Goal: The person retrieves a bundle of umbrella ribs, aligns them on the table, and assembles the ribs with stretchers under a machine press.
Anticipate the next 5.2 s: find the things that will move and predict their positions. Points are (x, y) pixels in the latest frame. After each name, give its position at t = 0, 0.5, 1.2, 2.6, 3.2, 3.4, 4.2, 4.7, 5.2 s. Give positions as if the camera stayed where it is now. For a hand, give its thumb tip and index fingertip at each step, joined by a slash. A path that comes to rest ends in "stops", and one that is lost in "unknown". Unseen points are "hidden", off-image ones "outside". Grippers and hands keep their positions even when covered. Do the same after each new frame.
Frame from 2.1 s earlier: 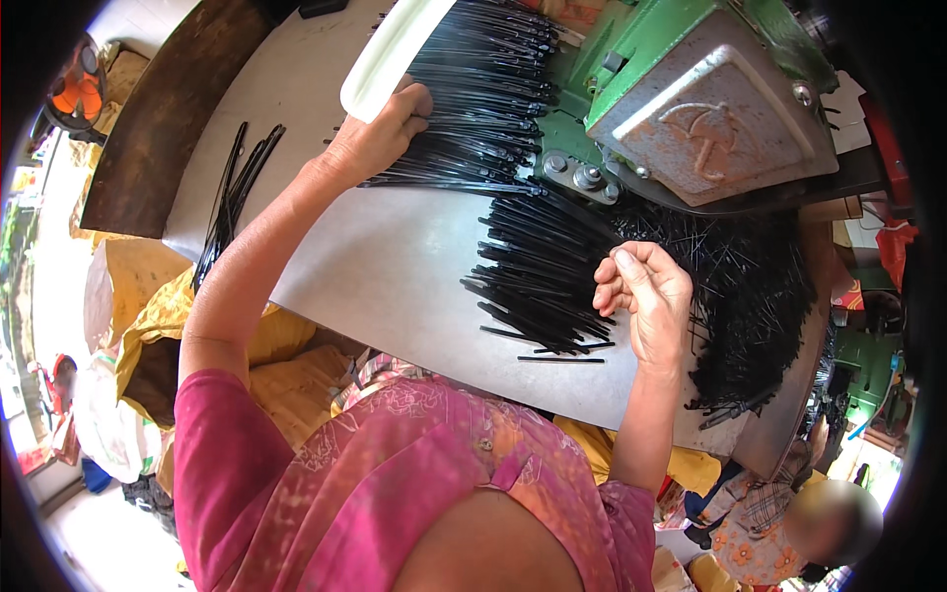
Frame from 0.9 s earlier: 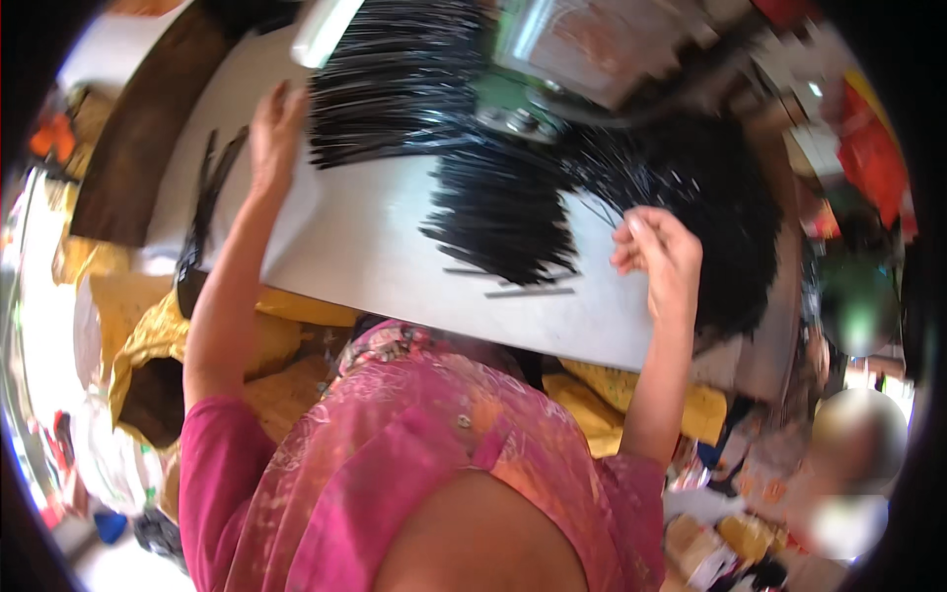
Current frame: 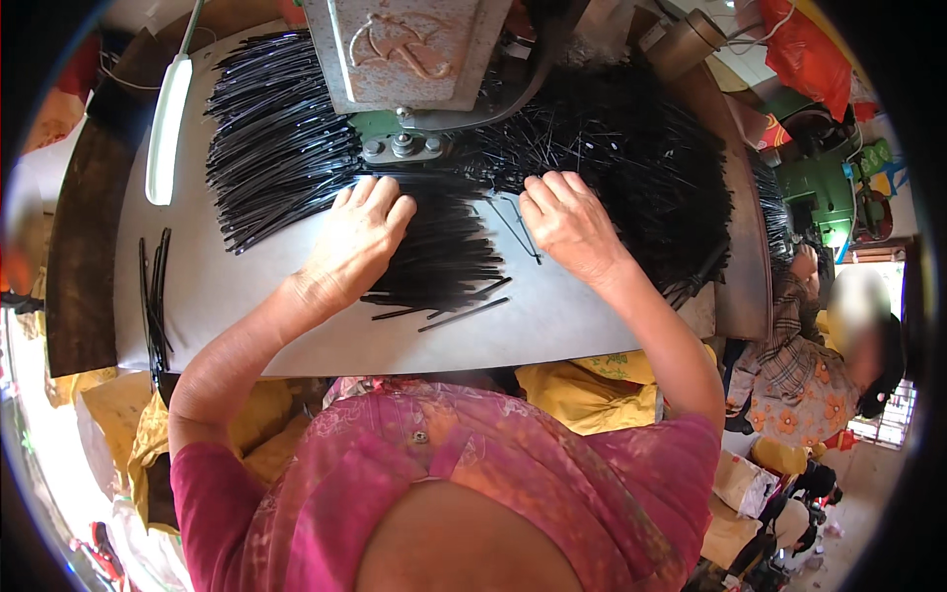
short black stretcher: (422, 181) (396, 178) (338, 182) (364, 159) (365, 156) (367, 158) (367, 157) (440, 178) (489, 155)
thin black hooked wire: (524, 225) (502, 213) (471, 191) (452, 180) (450, 175) (451, 173) (452, 175) (471, 196) (504, 215)
left hand: (395, 229)/(403, 209) (383, 197)/(387, 189) (349, 197)/(370, 176) (373, 161)/(377, 145) (374, 158)/(378, 142) (373, 157)/(377, 141) (372, 156)/(380, 138) (432, 225)/(426, 206) (360, 200)/(364, 185)
right hand: (541, 212)/(535, 201) (472, 182)/(470, 178) (450, 169)/(441, 175) (431, 151)/(420, 158) (428, 150)/(417, 156) (428, 149)/(419, 157) (431, 153)/(420, 159) (434, 155)/(428, 170) (491, 151)/(481, 153)

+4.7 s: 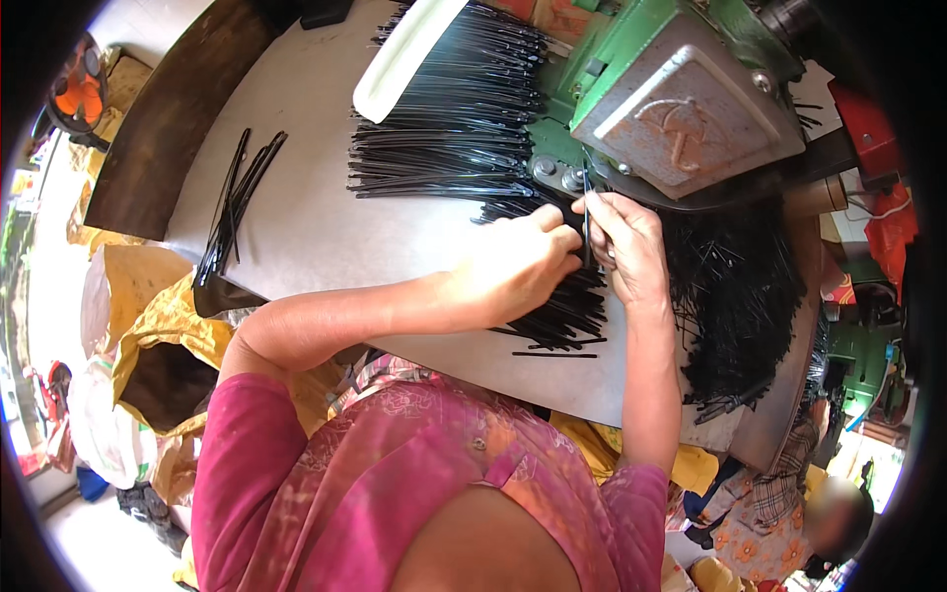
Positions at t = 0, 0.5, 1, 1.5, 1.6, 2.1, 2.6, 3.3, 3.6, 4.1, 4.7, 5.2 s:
short black stretcher: (587, 222) (632, 221) (636, 213) (625, 208) (624, 205) (622, 201) (622, 202) (622, 205) (620, 198) (530, 218) (570, 194) (598, 178)
thin black hooked wire: (607, 252) (621, 279) hidden hidden hidden hidden hidden hidden hidden hidden hidden hidden
long black umbrella rib: hidden (460, 198) (485, 209) (488, 184) (487, 184) (489, 184) (488, 187) (488, 186) (486, 168) (493, 251) (563, 172) (546, 149)
left hand: (566, 263)/(566, 242) (509, 206)/(520, 195) (546, 198)/(556, 181) (537, 178)/(544, 164) (536, 179)/(541, 165) (537, 177)/(545, 164) (536, 178)/(544, 162) (538, 178)/(546, 164) (515, 169)/(544, 151) (513, 237)/(505, 255) (546, 220)/(562, 180) (542, 136)/(545, 155)
right hand: (592, 199)/(579, 210) (636, 219)/(626, 215) (629, 213)/(629, 208) (624, 195)/(621, 190) (619, 195)/(614, 187) (617, 191)/(612, 182) unknown

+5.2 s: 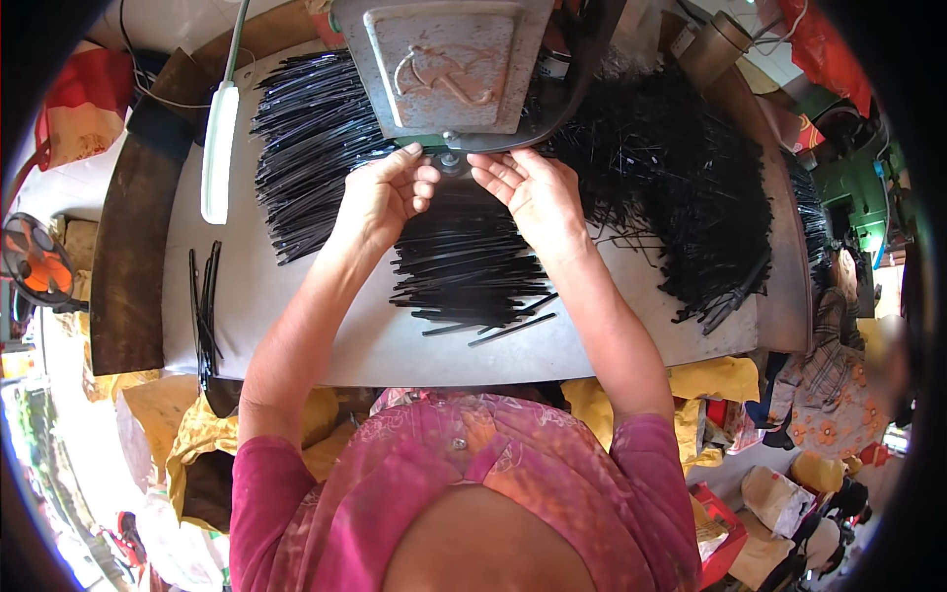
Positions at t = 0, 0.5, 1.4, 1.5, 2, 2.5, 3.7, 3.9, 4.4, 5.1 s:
short black stretcher: (481, 151) (475, 154) (464, 167) (460, 200) (381, 278) (382, 298) (388, 291) (406, 293) (422, 280) (406, 280)
long black umbrella rib: (422, 151) (423, 155) (437, 163) (436, 182) (393, 244) (393, 256) (392, 243) (404, 240) (417, 231) (408, 230)
thin straight black wire: hidden hidden hidden hidden hidden (521, 270) (526, 252) (502, 264) (478, 262) (470, 266)
left hand: (411, 142)/(424, 156) (408, 147)/(423, 162) (398, 152)/(411, 163) (400, 158)/(411, 162) (411, 182)/(418, 181) (427, 201)/(428, 203) (434, 193)/(427, 200) (443, 188)/(431, 205) (446, 179)/(438, 194) (445, 178)/(433, 193)
right hand: (520, 142)/(496, 142) (515, 148)/(496, 146) (684, 209)/(685, 196) (691, 216)/(690, 202) (661, 192)/(660, 181) (470, 192)/(467, 174) (470, 166)/(463, 180) (467, 167)/(462, 178) (458, 161)/(452, 175) (455, 158)/(454, 178)

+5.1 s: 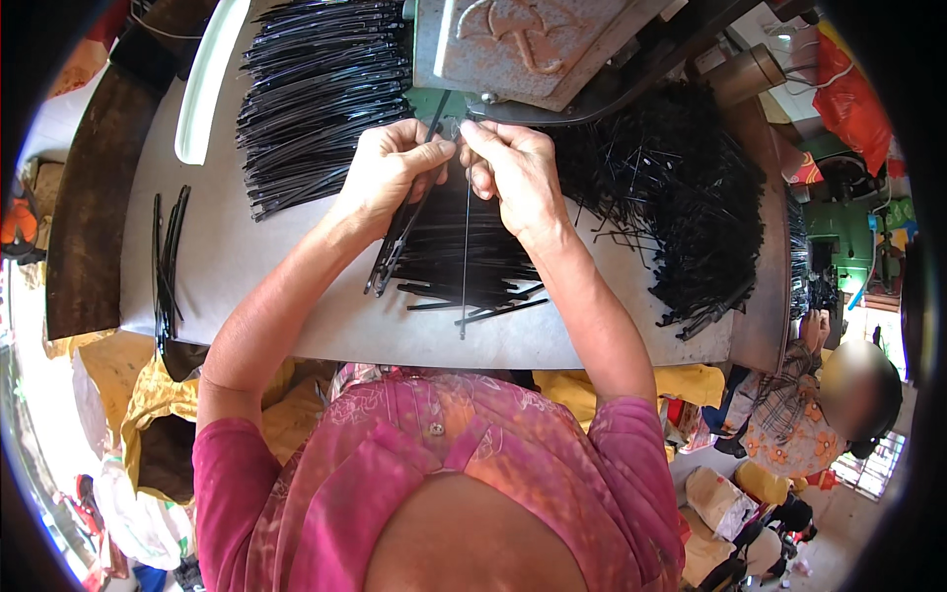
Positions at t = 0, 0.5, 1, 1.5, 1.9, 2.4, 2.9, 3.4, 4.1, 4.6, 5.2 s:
long black umbrella rib: (408, 195) (418, 199) (417, 202) (277, 223) (194, 246) stops
thin straight black wire: (466, 241) (459, 241) (433, 250) hidden hidden hidden hidden hidden hidden hidden hidden
short black stretcher: hidden hidden hidden hidden (463, 172) (444, 171) (419, 147) (403, 136) (415, 131) stops
thin black hooked wire: hidden hidden hidden hidden (554, 202) (525, 177) (511, 183) (511, 178) stops
left hand: (455, 143)/(438, 158) (458, 138)/(448, 154) (453, 139)/(435, 140) (272, 177)/(264, 152) (428, 195)/(437, 178) (436, 182)/(439, 170) (411, 158)/(413, 143) (421, 141)/(431, 117) (438, 135)/(445, 116) stops
right hand: (469, 124)/(463, 146) (466, 123)/(463, 144) (572, 179)/(571, 185) (564, 232)/(562, 222) (573, 234)/(573, 217) (538, 151)/(534, 159) (491, 148)/(482, 159) (488, 145)/(478, 146) stops

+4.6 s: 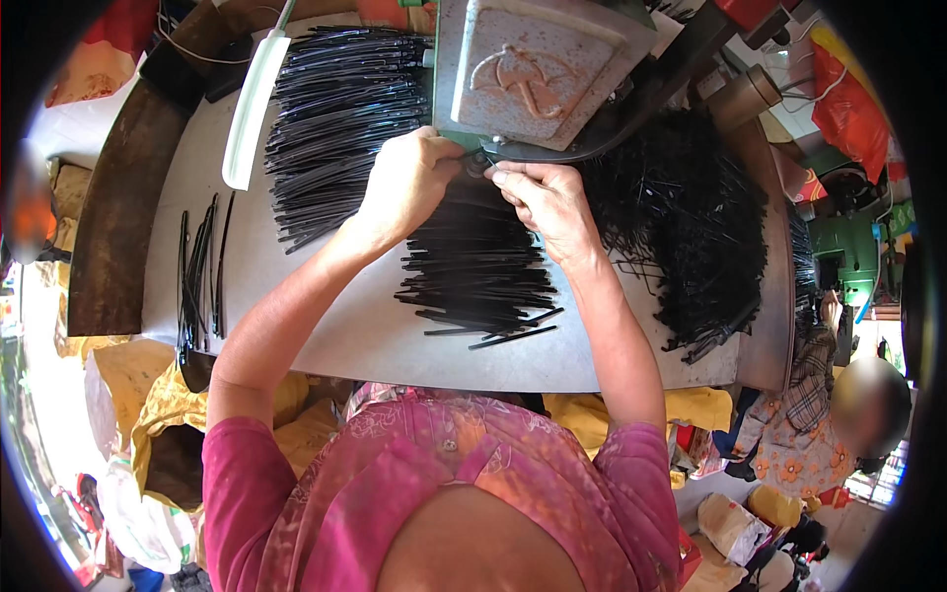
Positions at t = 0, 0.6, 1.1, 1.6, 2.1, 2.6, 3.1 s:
short black stretcher: (432, 163) (431, 167) (444, 182) (521, 205) (545, 179) (539, 172) (538, 169)
thin black hooked wire: (521, 204) (520, 205) (518, 206) (542, 227) hidden hidden hidden
long black umbrella rib: hidden hidden hidden (355, 206) (400, 193) stops
left hand: (451, 166)/(457, 150) (451, 168)/(459, 150) (459, 191)/(459, 174) (377, 200)/(375, 190) (427, 184)/(437, 162) stops
right hand: (501, 177)/(488, 175) (500, 177)/(489, 178) (495, 178)/(487, 182) (519, 183)/(509, 190) (527, 177)/(521, 178) (527, 161)/(524, 159) (529, 161)/(519, 153)

